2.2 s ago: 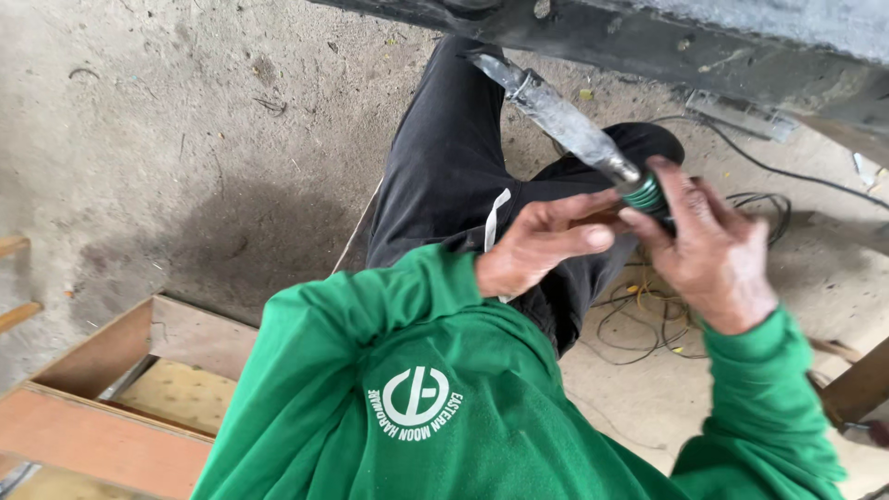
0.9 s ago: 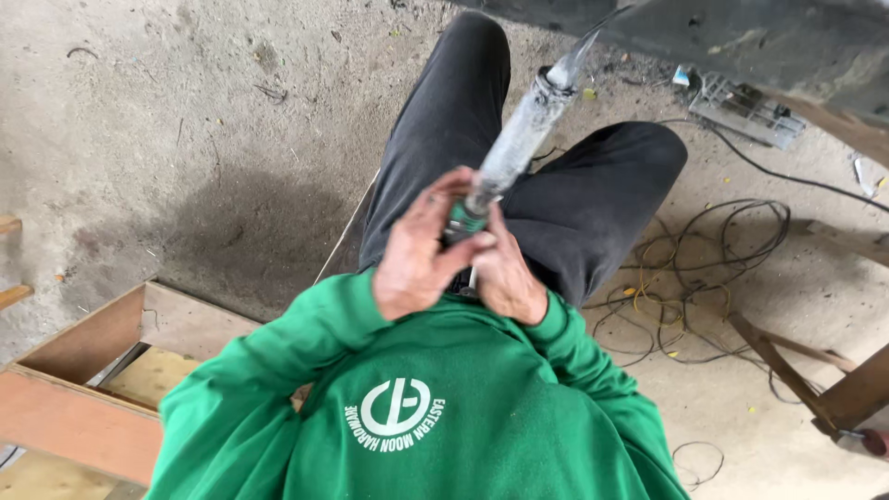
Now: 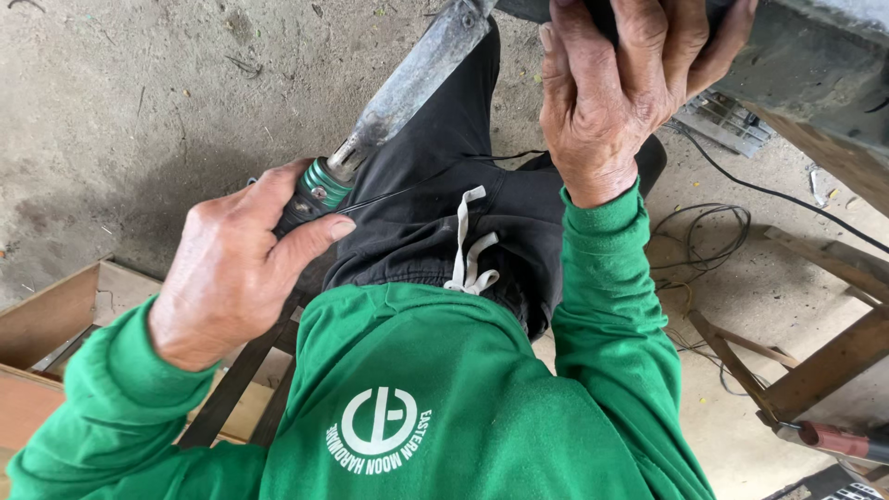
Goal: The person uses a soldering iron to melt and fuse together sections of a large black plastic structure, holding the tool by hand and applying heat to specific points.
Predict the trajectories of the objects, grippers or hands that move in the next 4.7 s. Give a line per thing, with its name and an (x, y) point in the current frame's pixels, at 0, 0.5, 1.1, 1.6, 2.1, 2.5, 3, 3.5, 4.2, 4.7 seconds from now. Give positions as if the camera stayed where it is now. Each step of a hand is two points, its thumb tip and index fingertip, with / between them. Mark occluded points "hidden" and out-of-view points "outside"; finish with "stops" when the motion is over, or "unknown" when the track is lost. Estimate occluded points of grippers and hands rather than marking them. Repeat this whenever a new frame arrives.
soldering iron with green and black handle: (368, 135) (367, 129) (366, 131) (312, 119) (245, 73) (221, 70) (218, 73) (276, 129) (213, 45) (219, 48)
left hand: (343, 220)/(322, 168) (332, 224)/(313, 158) (322, 235)/(303, 161) (262, 223)/(238, 145) (172, 164)/(163, 77) (144, 160)/(149, 77) (143, 164)/(148, 80) (218, 221)/(209, 144) (147, 120)/(144, 34) (141, 119)/(140, 33)
right hand: (551, 24)/outside (550, 21)/outside (552, 22)/outside (550, 26)/(556, 2) (535, 35)/(540, 11) (530, 39)/(537, 16) (533, 37)/(538, 18) (531, 41)/(530, 21) (528, 60)/(530, 45) (524, 62)/(528, 46)

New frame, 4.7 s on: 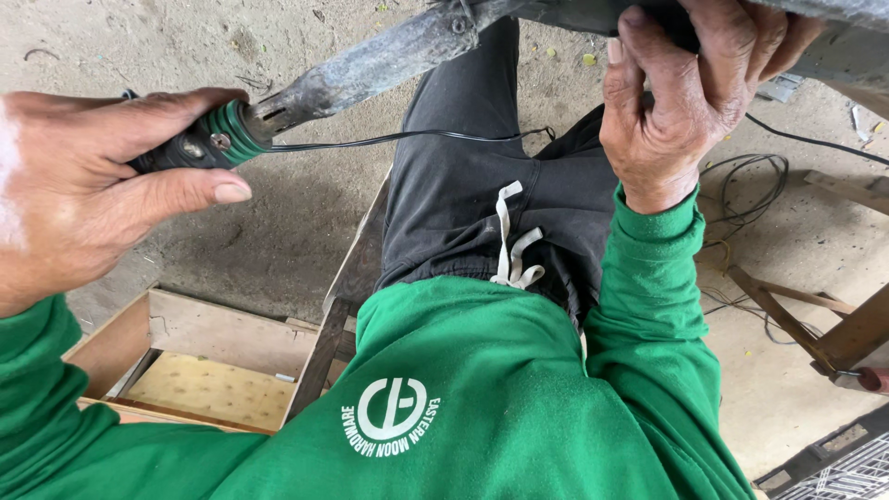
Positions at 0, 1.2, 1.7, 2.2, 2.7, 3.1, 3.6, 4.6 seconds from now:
soldering iron with green and black handle: (306, 97) (522, 186) (606, 158) (614, 150) (656, 134) (705, 124) (731, 146) (544, 224)
left hand: (243, 187)/(228, 97) (505, 283)/(482, 243) (593, 265)/(561, 192) (624, 224)/(629, 200) (651, 202)/(667, 182) (699, 187)/(715, 165) (708, 226)/(705, 199) (522, 317)/(504, 289)
right hand: (611, 52)/(617, 34) (643, 194)/(640, 179) (553, 237)/(552, 192) (618, 208)/(655, 164) (653, 183)/(710, 142) (712, 169)/(768, 125) (707, 202)/(736, 155) (539, 309)/(500, 261)

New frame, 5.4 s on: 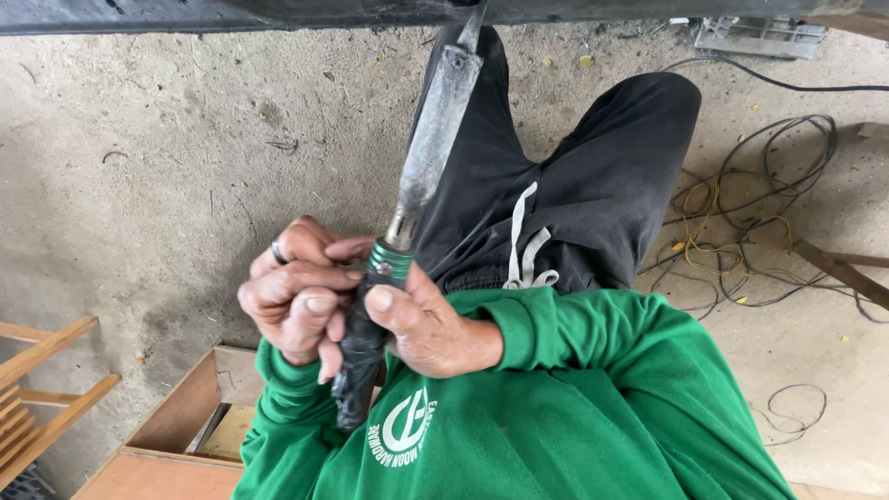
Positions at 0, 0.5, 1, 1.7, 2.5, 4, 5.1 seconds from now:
soldering iron with green and black handle: (411, 197) (362, 247) (567, 150) (521, 137) (566, 113) (547, 130) (536, 128)
left hand: (326, 297)/(349, 276) (308, 350)/(317, 323) (406, 108)/(417, 67) (392, 27)/(419, 17) outside outside outside
right hand: (379, 294)/(335, 259) (344, 344)/(313, 311) (564, 228)/(538, 178) (567, 193)/(498, 180) (623, 167)/(550, 158) (599, 182)/(526, 175) (577, 183)/(519, 169)

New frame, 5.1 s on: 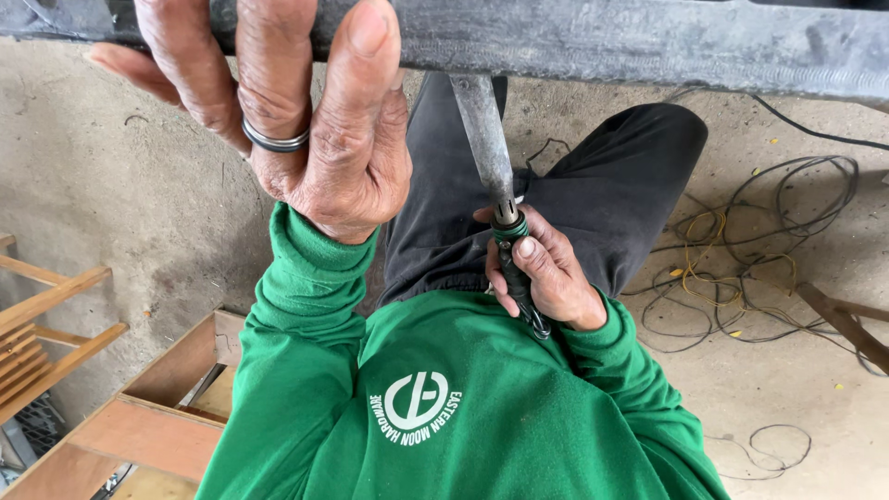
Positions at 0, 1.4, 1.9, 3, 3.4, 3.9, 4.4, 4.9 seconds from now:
soldering iron with green and black handle: (497, 181) (465, 213) (602, 149) (592, 125) (593, 131) (591, 126) (591, 131) (632, 117)
left hand: (395, 77)/(392, 37) (173, 38)/(265, 112) (286, 147)/(306, 126) (388, 102)/(420, 88) (387, 103)/(418, 85) (386, 107)/(419, 91) (384, 110)/(419, 96) (386, 103)/(421, 85)
right hand: (525, 241)/(481, 215) (478, 270)/(445, 257) (605, 203)/(636, 153) (635, 178)/(661, 111) (627, 186)/(661, 121) (624, 183)/(659, 115) (619, 184)/(655, 115) (657, 171)/(708, 114)

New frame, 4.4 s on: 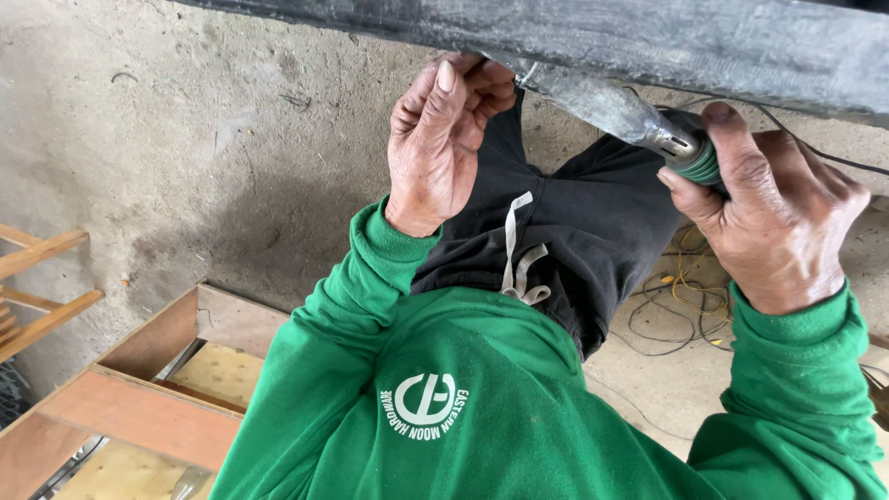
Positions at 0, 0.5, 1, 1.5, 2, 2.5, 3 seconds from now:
soldering iron with green and black handle: (646, 128) (682, 118) (529, 166) (512, 162) (516, 161) (513, 165) (534, 164)
left hand: (440, 83)/(476, 73) (443, 76)/(481, 62) (425, 42)/(457, 50) (438, 52)/(447, 54) (436, 71)/(426, 65) (431, 79)/(423, 69) (431, 67)/(429, 64)
right hand: (664, 183)/(719, 115) (701, 173)/(760, 121) (526, 219)/(517, 201) (510, 209)/(503, 195) (516, 207)/(505, 196) (523, 216)/(491, 210) (547, 221)/(513, 216)

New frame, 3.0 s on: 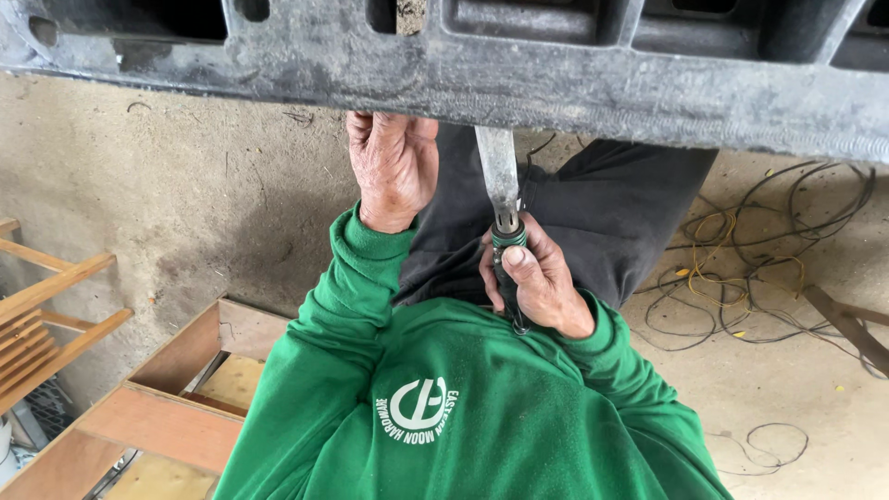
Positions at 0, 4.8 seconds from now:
soldering iron with green and black handle: (503, 192) outside
left hand: (394, 104)/(391, 102) outside
right hand: (515, 250)/(487, 242) (530, 70)/outside

